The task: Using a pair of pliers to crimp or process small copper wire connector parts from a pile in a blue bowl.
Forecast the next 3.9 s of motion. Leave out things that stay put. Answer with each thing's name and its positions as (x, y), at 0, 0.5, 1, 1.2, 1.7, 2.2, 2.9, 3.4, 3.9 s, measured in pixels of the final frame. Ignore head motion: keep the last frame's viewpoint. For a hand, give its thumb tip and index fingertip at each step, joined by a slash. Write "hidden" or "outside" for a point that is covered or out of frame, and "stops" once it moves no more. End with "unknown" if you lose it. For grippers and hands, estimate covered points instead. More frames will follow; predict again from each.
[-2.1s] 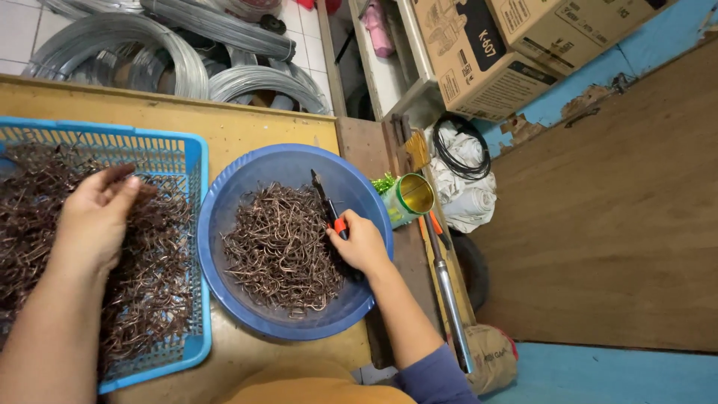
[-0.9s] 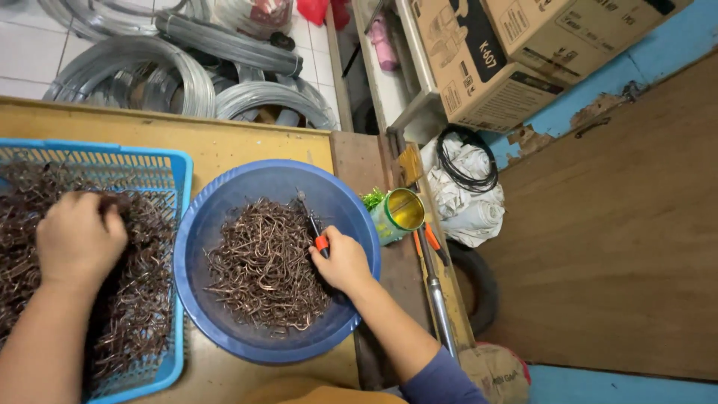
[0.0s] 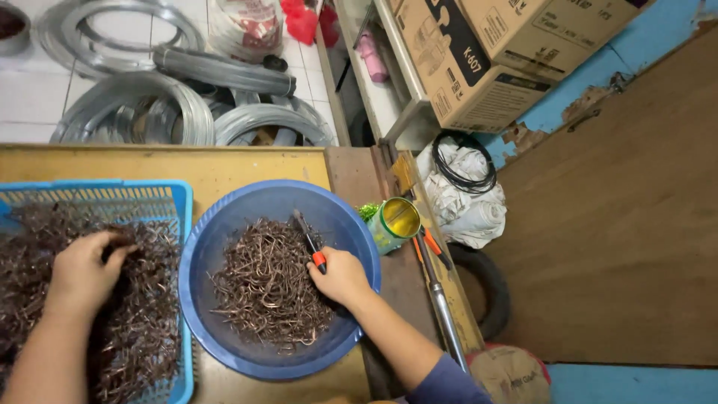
orange and black pliers: (313, 248) (316, 248) (315, 247) (314, 247) (319, 244) (328, 235) stops
small bent copper wire piece: hidden hidden hidden (121, 234) (126, 218) (263, 235) (268, 233) (255, 232) (259, 236)
left hand: (129, 245)/(125, 237) (114, 226)/(111, 219) (105, 241)/(106, 222) (119, 238)/(116, 218) (120, 224)/(125, 210) (262, 243)/(261, 217) (258, 237)/(270, 233) (256, 237)/(256, 230) (243, 258)/(259, 239)
right hand: (311, 262)/(326, 270) (311, 262)/(326, 271) (310, 263)/(326, 270) (310, 264)/(325, 270) (313, 273)/(323, 263) (327, 264)/(323, 247) (327, 261)/(326, 244) (332, 261)/(329, 248) (326, 276)/(330, 249)

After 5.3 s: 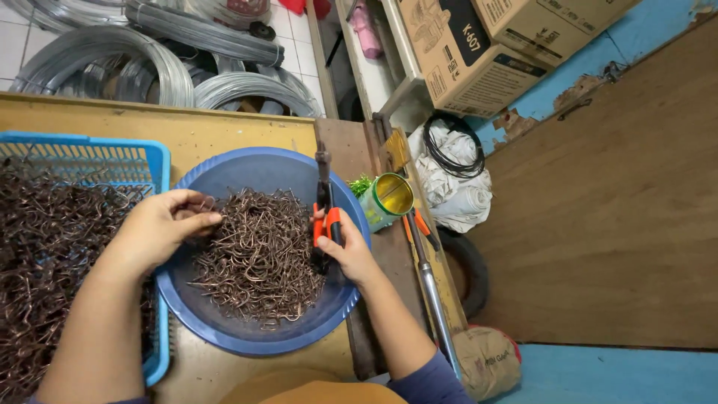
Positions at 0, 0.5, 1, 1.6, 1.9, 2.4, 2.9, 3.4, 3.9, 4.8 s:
orange and black pliers: (324, 206) (297, 219) (286, 224) (286, 223) (287, 225) (293, 225) (296, 227) (292, 229) (296, 229) (290, 230)
small bent copper wire piece: (214, 209) (230, 216) (240, 219) (243, 221) (241, 221) (252, 222) (258, 224) (253, 223) (259, 224) (247, 217)
left hand: (219, 220)/(213, 204) (227, 226)/(230, 224) (236, 232)/(238, 230) (234, 236)/(239, 235) (230, 237)/(238, 233) (242, 234)/(249, 236) (246, 235)/(254, 237) (240, 235)/(249, 237) (246, 236)/(254, 239) (244, 233)/(245, 231)
right hand: (317, 237)/(316, 216) (312, 259)/(305, 234) (309, 263)/(298, 243) (309, 261)/(301, 240) (305, 261)/(311, 209) (310, 257)/(304, 213) (308, 259)/(304, 212) (299, 264)/(300, 213) (295, 254)/(309, 209) (305, 264)/(303, 224)

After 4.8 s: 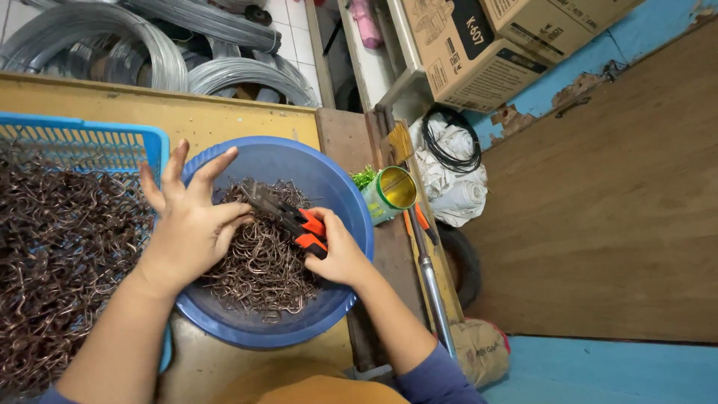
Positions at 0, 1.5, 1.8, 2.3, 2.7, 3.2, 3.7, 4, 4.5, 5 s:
orange and black pliers: (294, 221) (289, 225) (290, 227) (314, 209) (311, 206) (293, 213) (292, 211) (292, 212) (301, 211) (324, 198)
small bent copper wire piece: hidden hidden hidden hidden hidden hidden hidden hidden (104, 186) (124, 172)
left hand: (249, 224)/(250, 222) (248, 226)/(247, 228) (250, 226)/(244, 228) (250, 222)/(248, 216) (243, 213)/(240, 178) (91, 188)/(70, 174) (91, 205)/(98, 185) (97, 180)/(83, 157) (106, 191)/(97, 179) (117, 174)/(129, 158)
right hand: (308, 256)/(307, 216) (300, 252)/(310, 241) (302, 251)/(309, 242) (313, 231)/(316, 225) (310, 231)/(318, 228) (296, 235)/(300, 228) (291, 237)/(305, 251) (291, 241)/(294, 241) (307, 236)/(312, 236) (316, 232)/(324, 220)

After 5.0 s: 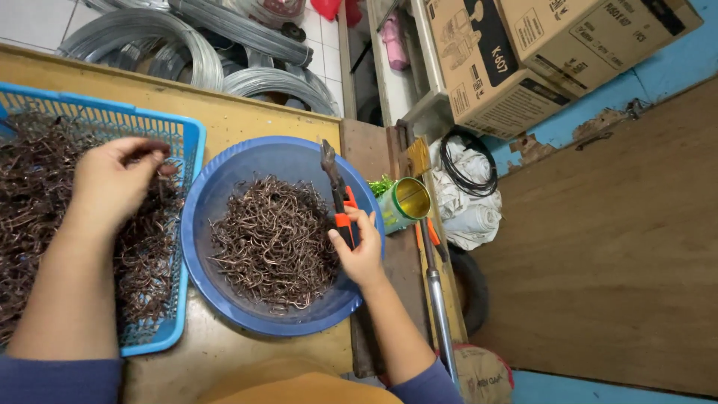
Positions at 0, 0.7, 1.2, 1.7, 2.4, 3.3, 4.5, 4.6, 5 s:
orange and black pliers: (341, 200) (332, 200) (329, 202) (307, 210) (307, 212) (312, 215) (308, 220) stops
small bent copper wire piece: (164, 156) (270, 198) (265, 199) (264, 200) (269, 203) (277, 206) (274, 208) (274, 206) (280, 206)
left hand: (157, 157)/(169, 144) (265, 206)/(264, 195) (261, 203)/(258, 200) (254, 211)/(261, 212) (258, 214)/(266, 218) (265, 213)/(273, 218) (271, 217)/(271, 215) (271, 217)/(271, 214) (280, 217)/(275, 211)
right hand: (331, 231)/(340, 221) (325, 234)/(338, 225) (324, 236)/(334, 227) (315, 248)/(320, 240) (323, 248)/(328, 239) (312, 243)/(337, 197) (315, 259)/(322, 247) stops

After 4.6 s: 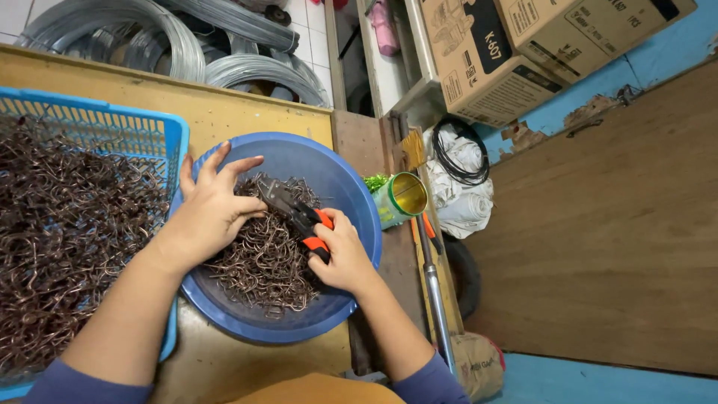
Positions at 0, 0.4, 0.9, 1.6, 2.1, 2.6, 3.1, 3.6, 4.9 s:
left hand: (264, 218)/(264, 215) (274, 218)/(269, 212) (279, 221)/(272, 215) (273, 213)/(265, 211) stops
right hand: (311, 259)/(319, 246) (307, 257)/(316, 246) (314, 252)/(317, 211) (302, 251)/(317, 218) (312, 267)/(310, 221) (318, 254)/(314, 216) (308, 251)/(318, 229) stops

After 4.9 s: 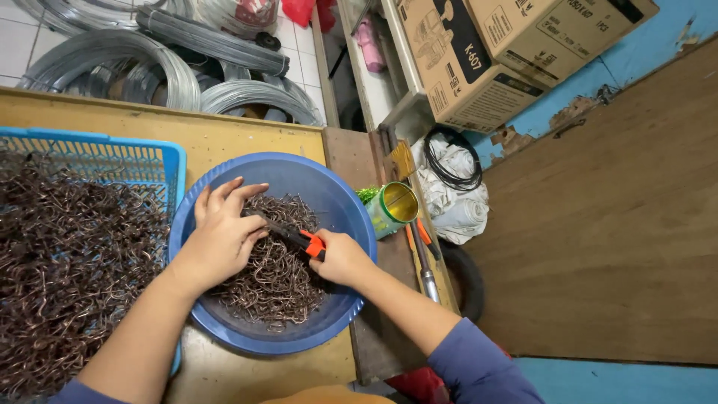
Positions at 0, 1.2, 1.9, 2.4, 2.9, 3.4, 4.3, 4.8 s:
orange and black pliers: (298, 238) (333, 225) (321, 229) stops
left hand: (268, 233)/(262, 229) (264, 234)/(263, 227) (92, 188)/(76, 154) (131, 225)/(167, 199) (113, 196)/(110, 190) (79, 212)/(69, 191) (79, 196)/(65, 189) (93, 187)/(85, 185)
right hand: (312, 263)/(314, 243) (321, 258)/(318, 254) (329, 266)/(319, 256) (328, 267)/(332, 264) (328, 266)/(331, 261) (327, 266)/(336, 259) (327, 268)/(341, 259) (331, 266)/(333, 244)

